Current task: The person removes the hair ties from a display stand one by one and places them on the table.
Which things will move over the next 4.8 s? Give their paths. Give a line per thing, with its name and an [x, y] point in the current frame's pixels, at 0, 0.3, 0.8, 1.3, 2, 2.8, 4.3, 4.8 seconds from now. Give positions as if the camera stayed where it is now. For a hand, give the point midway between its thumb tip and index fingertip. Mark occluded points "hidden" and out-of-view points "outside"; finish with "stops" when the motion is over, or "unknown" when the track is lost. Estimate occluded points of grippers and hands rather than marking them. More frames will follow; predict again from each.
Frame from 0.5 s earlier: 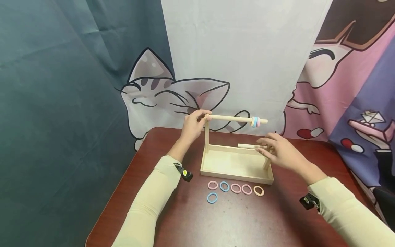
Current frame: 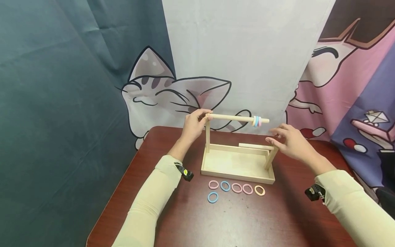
pink hair tie: [260, 121] [260, 121] [260, 121] [260, 122] [265, 120] [273, 124] [256, 155] [250, 165]
right hand: [269, 138] [272, 132] [265, 124] [259, 122] [264, 121] [274, 126] [256, 159] [250, 168]

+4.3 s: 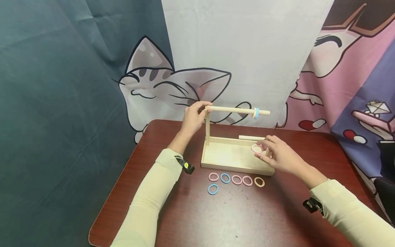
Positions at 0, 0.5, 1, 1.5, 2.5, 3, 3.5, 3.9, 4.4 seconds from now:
pink hair tie: [257, 148] [250, 158] [243, 166] [238, 174] [227, 189] [226, 191] stops
right hand: [257, 152] [251, 161] [244, 169] [239, 177] [227, 191] [225, 192] [224, 191] [224, 191] [232, 182]

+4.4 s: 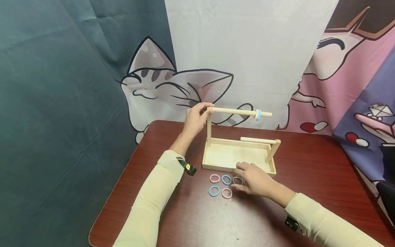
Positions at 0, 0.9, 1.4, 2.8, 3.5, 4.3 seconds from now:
blue hair tie: [259, 115] [259, 115] [259, 115] [259, 115] [259, 115] [267, 114]
right hand: [234, 183] [249, 155] [259, 144] [268, 119] [258, 115] [266, 116]

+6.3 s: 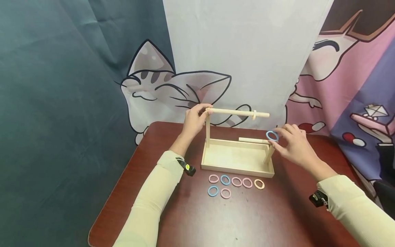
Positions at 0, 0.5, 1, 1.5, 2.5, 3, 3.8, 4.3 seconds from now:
blue hair tie: [272, 137] [265, 145] [254, 161] [242, 180] [236, 193] stops
right hand: [272, 139] [265, 147] [252, 163] [242, 183] [235, 194] [241, 185] [269, 142] [271, 126]

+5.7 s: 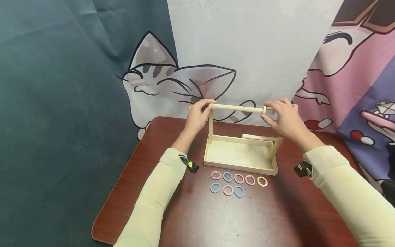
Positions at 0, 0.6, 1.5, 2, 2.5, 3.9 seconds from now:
pale yellow hair tie: [264, 110] [272, 112] [277, 126] [272, 139] [267, 153] [253, 190]
right hand: [263, 111] [272, 113] [275, 128] [269, 141] [266, 156] [251, 192]

